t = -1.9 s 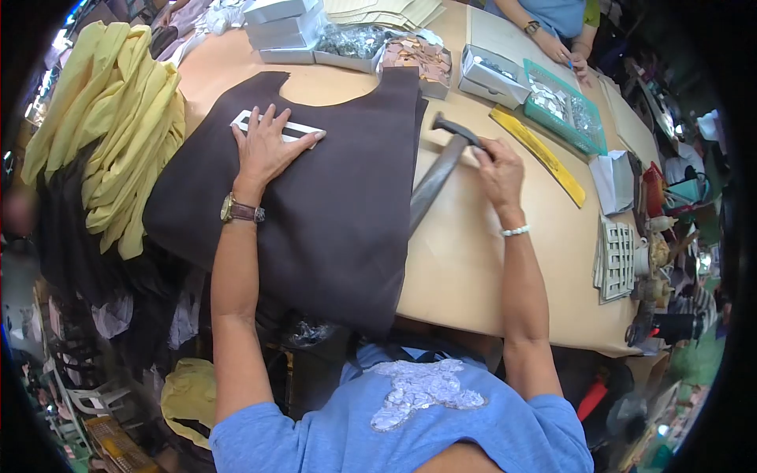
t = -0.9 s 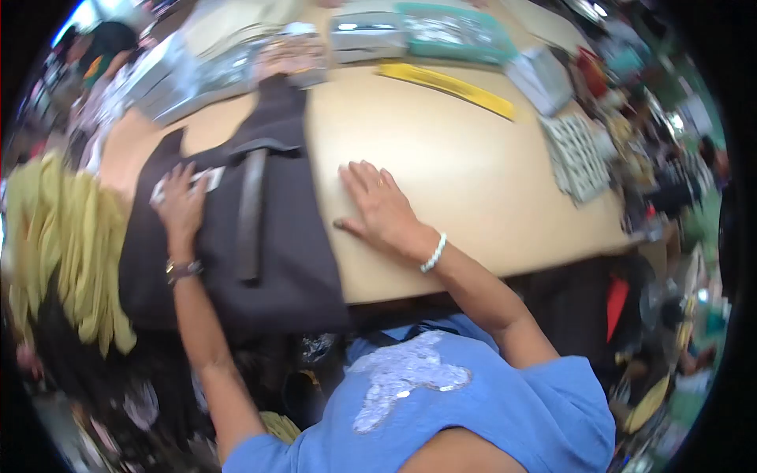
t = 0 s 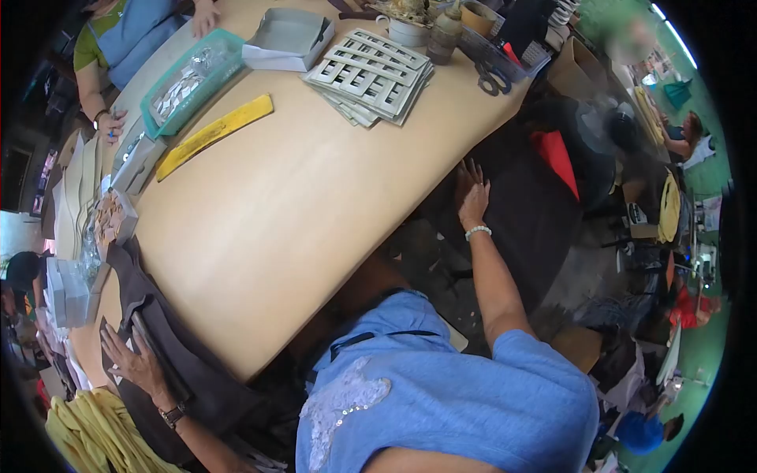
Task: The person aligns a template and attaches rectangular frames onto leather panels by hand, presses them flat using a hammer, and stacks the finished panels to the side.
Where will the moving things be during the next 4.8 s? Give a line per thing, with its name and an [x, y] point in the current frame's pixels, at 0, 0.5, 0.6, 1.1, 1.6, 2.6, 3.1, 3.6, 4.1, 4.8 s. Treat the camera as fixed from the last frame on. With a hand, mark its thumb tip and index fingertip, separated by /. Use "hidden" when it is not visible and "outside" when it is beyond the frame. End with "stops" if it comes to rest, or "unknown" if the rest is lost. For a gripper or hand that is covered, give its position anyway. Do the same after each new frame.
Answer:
dark brown leather panel: [526, 219] [469, 148] [335, 146] [283, 197] [278, 236] [297, 242] stops
yellow template strip: [213, 134] [213, 134] [213, 134] [213, 134] [213, 134] [167, 157] [216, 234] [243, 221] [239, 218] [239, 216]
left hand: [131, 332]/[106, 324] [195, 312]/[154, 277] [271, 323]/[201, 248] [213, 302]/[198, 277] [214, 313]/[162, 297] [317, 287]/[272, 261] [304, 283]/[267, 263] [227, 277]/[201, 274] stops
right hand: [457, 174]/[463, 159] [545, 68]/[506, 51] [340, 32]/[338, 46] [178, 207]/[181, 174] [320, 234]/[335, 184] [182, 140]/[186, 129] [206, 192]/[201, 180] [318, 160]/[314, 135] [320, 165]/[310, 144] [318, 169]/[307, 148]

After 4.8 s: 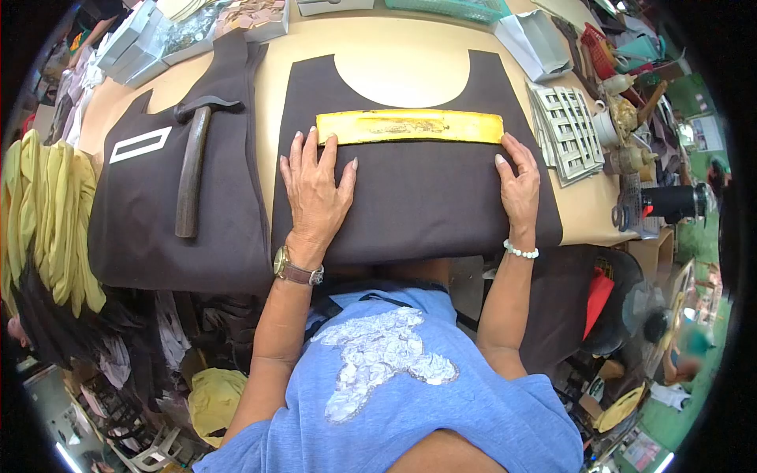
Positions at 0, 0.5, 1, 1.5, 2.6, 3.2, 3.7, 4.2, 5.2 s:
white rectangular frame: hidden hidden hidden hidden hidden hidden hidden [570, 96] [417, 159]
left hand: [351, 165]/[331, 136] [350, 165]/[331, 137] [350, 165]/[331, 138] [350, 165]/[331, 138] [378, 145]/[378, 137] [352, 125]/[381, 123] stops
right hand: [498, 158]/[503, 137] [494, 160]/[500, 138] [494, 161]/[500, 140] [492, 161]/[498, 140] [475, 153]/[485, 134] [527, 135]/[526, 128] [575, 107]/[576, 108] [569, 80]/[573, 79] [469, 155]/[476, 133]

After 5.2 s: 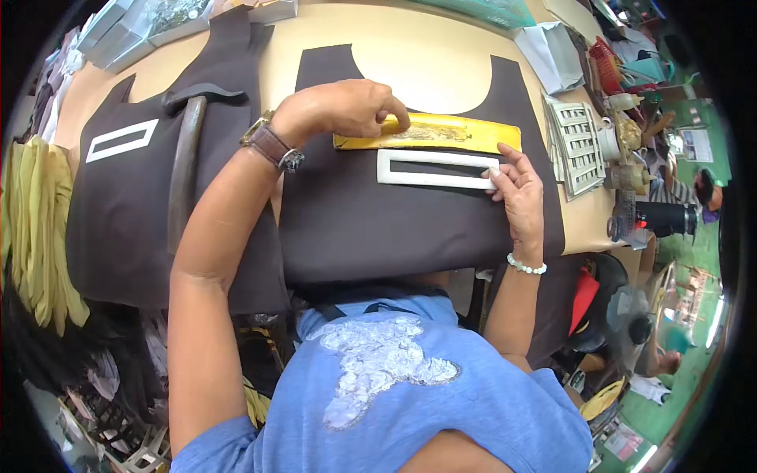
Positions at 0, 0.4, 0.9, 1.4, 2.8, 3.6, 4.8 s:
left hand: [376, 125]/[401, 125] [373, 149]/[398, 126] [378, 157]/[400, 122] [380, 157]/[404, 124] [355, 187]/[386, 170] [350, 184]/[386, 169] [359, 191]/[371, 173]
right hand: [492, 169]/[498, 146] [493, 165]/[501, 142] [496, 165]/[508, 144] [496, 170]/[513, 151] [397, 180]/[398, 141] [448, 187]/[446, 153] [496, 190]/[498, 166]

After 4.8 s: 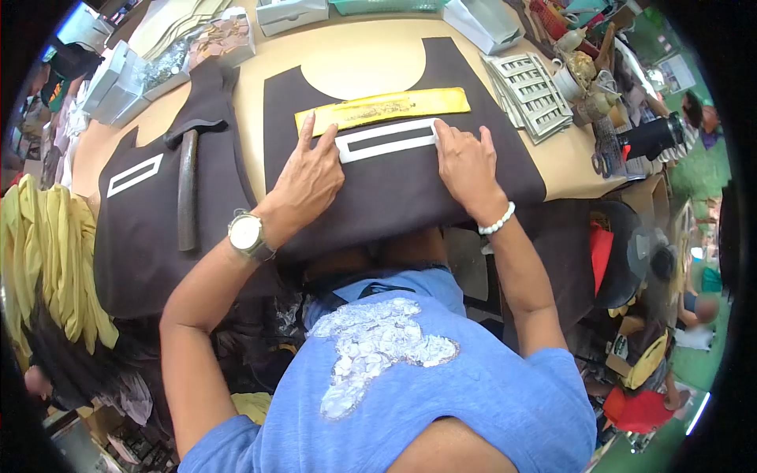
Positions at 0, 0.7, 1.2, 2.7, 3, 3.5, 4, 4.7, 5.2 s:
dark brown leather panel: [396, 177] [396, 177] [396, 177] [105, 348] [132, 280] [174, 233] [174, 225] [176, 218] [170, 217]
white rectangular frame: [389, 140] [389, 140] [389, 140] hidden [48, 214] [133, 170] [142, 172] [135, 177] [133, 178]
left hand: [321, 173]/[329, 157] [345, 173]/[343, 146] [333, 177]/[314, 150] unknown
right hand: [446, 146]/[442, 124] [386, 147]/[372, 118] [437, 116]/[438, 95] unknown

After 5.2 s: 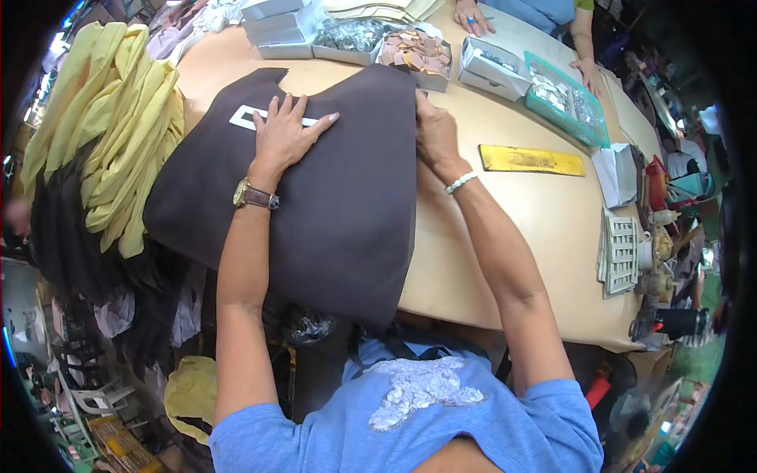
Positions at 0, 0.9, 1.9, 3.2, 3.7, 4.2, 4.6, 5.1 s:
dark brown leather panel: [588, 389] [588, 389] [588, 389] [667, 352] [557, 264] [543, 266] [533, 282] [527, 270]
left hand: [329, 125]/[300, 98] [317, 115]/[302, 98] [291, 115]/[294, 101] [556, 348]/[566, 268] [486, 244]/[469, 217] [530, 293]/[540, 246] [501, 319]/[505, 277] unknown
right hand: [412, 116]/[408, 95] [373, 138]/[375, 107] [537, 316]/[563, 305] [670, 302]/[668, 281] [549, 221]/[565, 203] [549, 326]/[574, 320] [573, 234]/[583, 220] [534, 159]/[535, 148]

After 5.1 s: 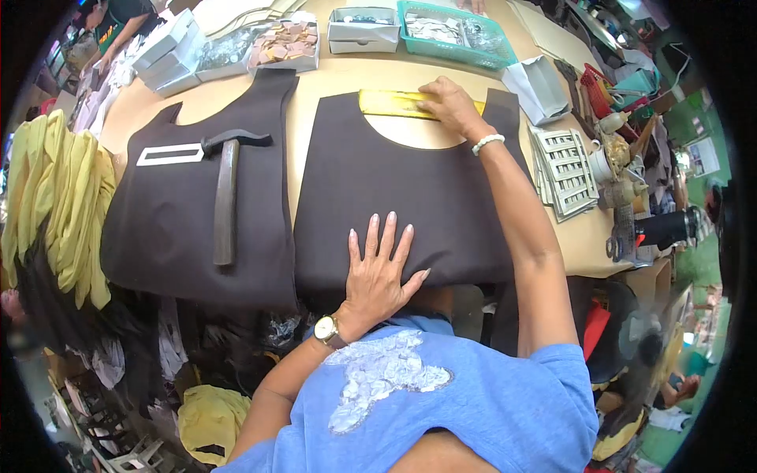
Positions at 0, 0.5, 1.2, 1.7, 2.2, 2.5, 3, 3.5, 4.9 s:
yellow template strip: [414, 105] [424, 39] [427, 175] [425, 168] stops
right hand: [421, 99]/[422, 87] [463, 22]/[456, 11] [499, 192]/[511, 173] [510, 191]/[517, 174] [509, 192]/[517, 173] [502, 191]/[506, 176] [498, 192]/[501, 179] [496, 194]/[500, 180] [492, 192]/[498, 179]

